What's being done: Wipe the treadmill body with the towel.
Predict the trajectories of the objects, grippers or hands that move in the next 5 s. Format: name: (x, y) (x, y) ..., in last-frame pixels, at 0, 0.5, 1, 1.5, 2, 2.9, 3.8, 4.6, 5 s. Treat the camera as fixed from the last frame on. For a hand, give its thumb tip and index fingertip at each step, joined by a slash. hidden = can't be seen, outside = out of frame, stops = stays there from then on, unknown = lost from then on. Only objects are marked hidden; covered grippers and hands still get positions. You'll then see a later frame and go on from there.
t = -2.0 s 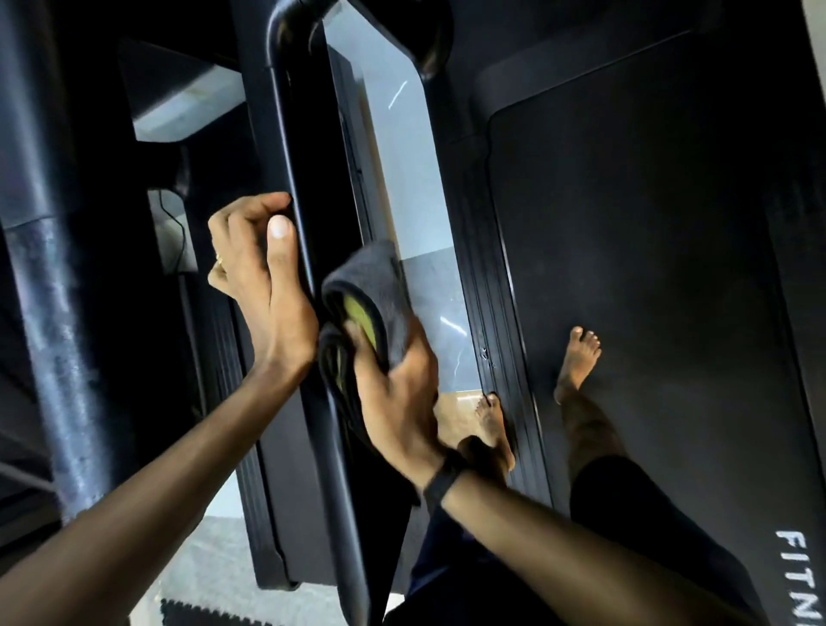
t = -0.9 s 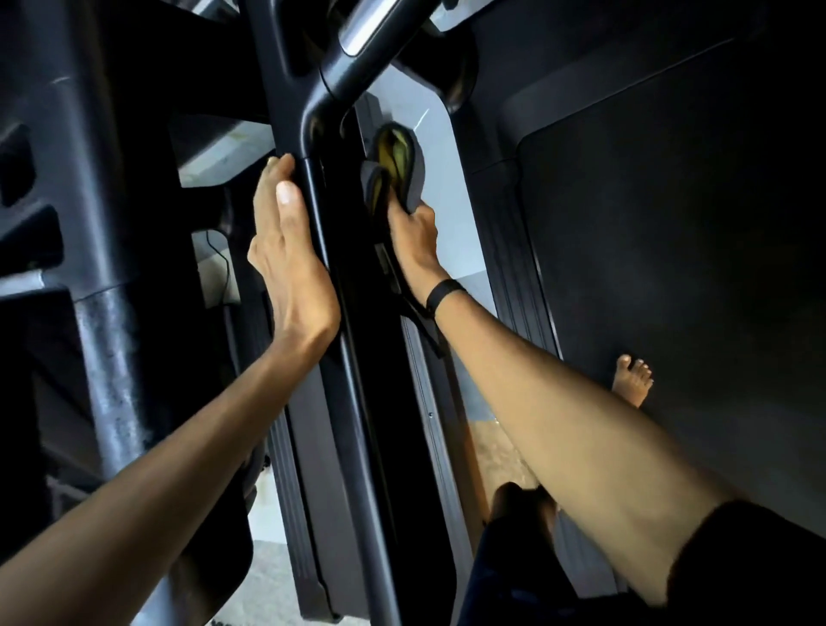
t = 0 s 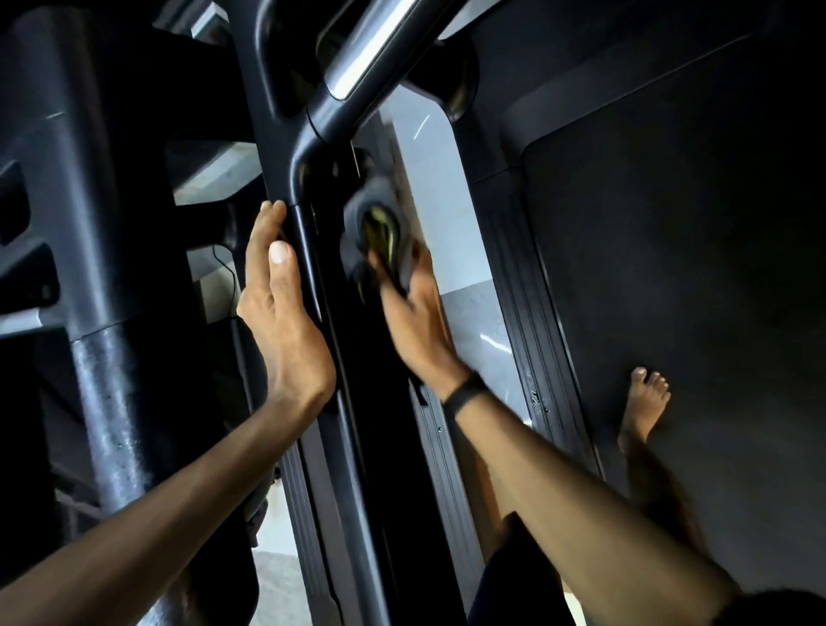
grey and yellow-green towel: (377, 232) (370, 170) (408, 362) (459, 568) outside hidden (408, 373) (505, 218) (591, 29)
left hand: (271, 249)/(276, 213) (311, 255)/(280, 213) (274, 273)/(299, 255) outside/(338, 598) outside unknown
right hand: (374, 263)/(390, 247) (360, 199)/(357, 202) (396, 381)/(388, 385) (454, 603)/(453, 579) outside unknown

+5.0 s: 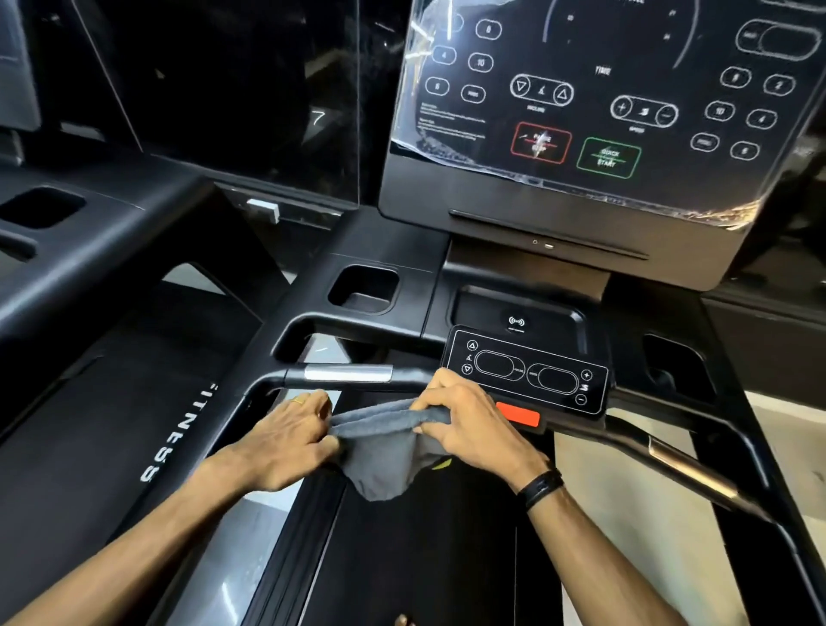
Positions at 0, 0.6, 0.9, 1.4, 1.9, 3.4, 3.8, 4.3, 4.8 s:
grey and yellow-green towel: (383, 445) (322, 424) (310, 374) (329, 370) (329, 375) (343, 375) (338, 386) (349, 385) (378, 375)
left hand: (340, 431)/(322, 432) (295, 426)/(247, 417) (272, 362)/(260, 351) (248, 338)/(243, 326) (252, 338)/(251, 336) (260, 348)/(253, 369) (260, 349)/(252, 364) (260, 352)/(255, 355) (261, 353)/(256, 354)
right hand: (412, 425)/(407, 415) (367, 404)/(358, 385) (342, 335)/(341, 300) (279, 387)/(295, 347) (279, 393)/(295, 369) (307, 386)/(314, 360) (289, 405)/(313, 371) (299, 405)/(325, 369) (337, 399)/(357, 360)

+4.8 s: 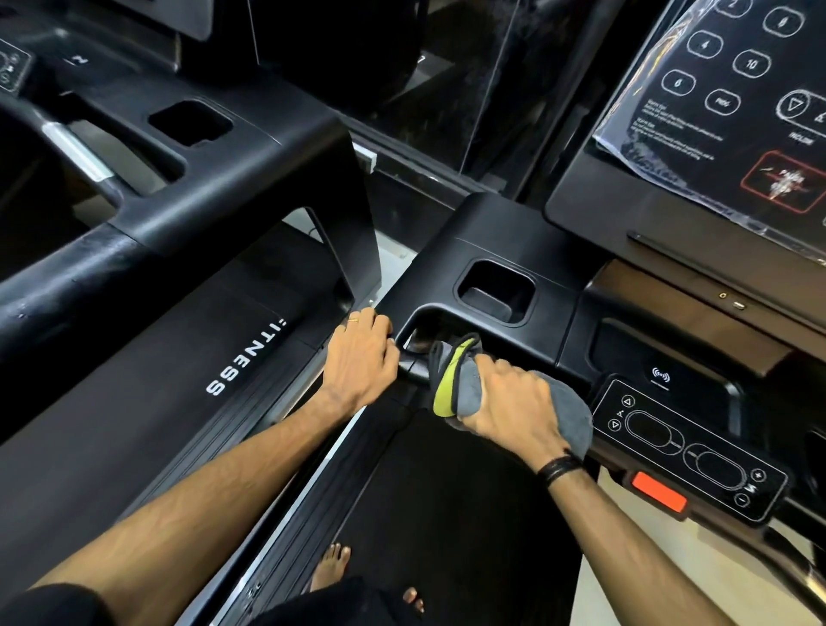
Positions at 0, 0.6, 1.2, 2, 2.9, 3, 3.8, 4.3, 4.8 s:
grey and yellow-green towel: (503, 398) (507, 400) (624, 427) (761, 505) (642, 444) (638, 448) (730, 523) (772, 565) (778, 561)
left hand: (388, 339)/(382, 338) (402, 351)/(402, 344) (556, 382)/(547, 379) (571, 396)/(565, 401) (584, 405)/(582, 412) (584, 406)/(580, 413) (632, 424)/(653, 404) (769, 480)/(758, 461) (779, 493)/(752, 457)
right hand: (453, 409)/(482, 373) (492, 428)/(488, 368) (556, 431)/(619, 378) (734, 475)/outside (581, 432)/(649, 396) (576, 444)/(636, 402) (665, 535)/(740, 481) (714, 576)/(765, 521) (717, 557)/(768, 540)

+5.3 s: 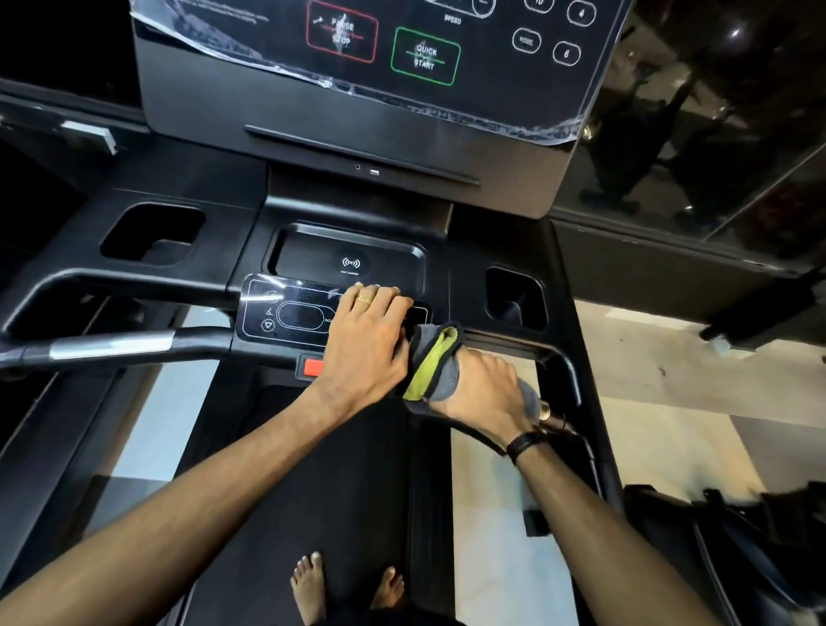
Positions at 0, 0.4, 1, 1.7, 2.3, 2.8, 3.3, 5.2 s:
grey and yellow-green towel: (458, 385) (459, 387) (485, 390) (515, 408) (520, 412) (538, 411) (576, 507) hidden
left hand: (398, 332)/(402, 307) (398, 336)/(402, 309) (431, 334)/(401, 311) (423, 333)/(401, 312) (426, 331)/(403, 312) (485, 435)/(486, 401) (553, 493)/(538, 484) unknown
right hand: (423, 398)/(447, 361) (427, 399)/(445, 366) (453, 414)/(474, 371) (486, 429)/(502, 388) (495, 431)/(504, 392) (547, 439)/(540, 387) (542, 522)/(615, 453) unknown

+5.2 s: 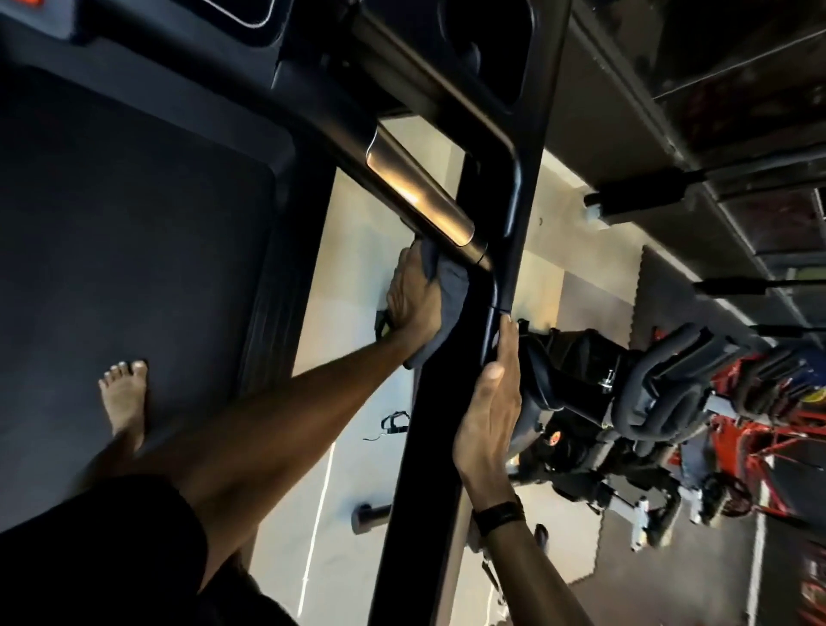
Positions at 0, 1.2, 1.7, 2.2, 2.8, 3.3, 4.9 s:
grey and yellow-green towel: hidden hidden hidden (422, 368) (415, 370) (439, 374) outside

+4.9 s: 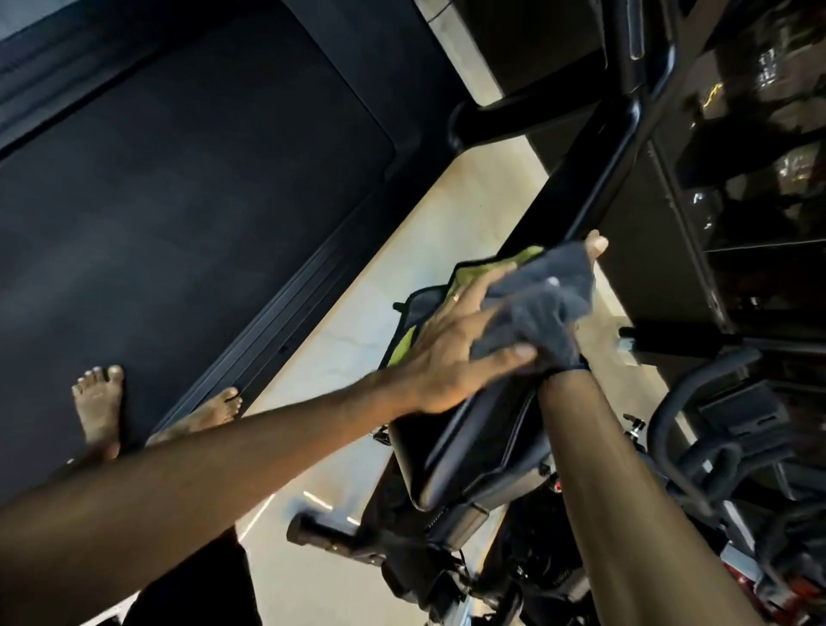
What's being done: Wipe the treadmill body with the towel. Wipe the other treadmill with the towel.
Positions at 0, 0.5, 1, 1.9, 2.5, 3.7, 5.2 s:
grey and yellow-green towel: (510, 316) (461, 362) (419, 402) (450, 359) (485, 193) hidden hidden

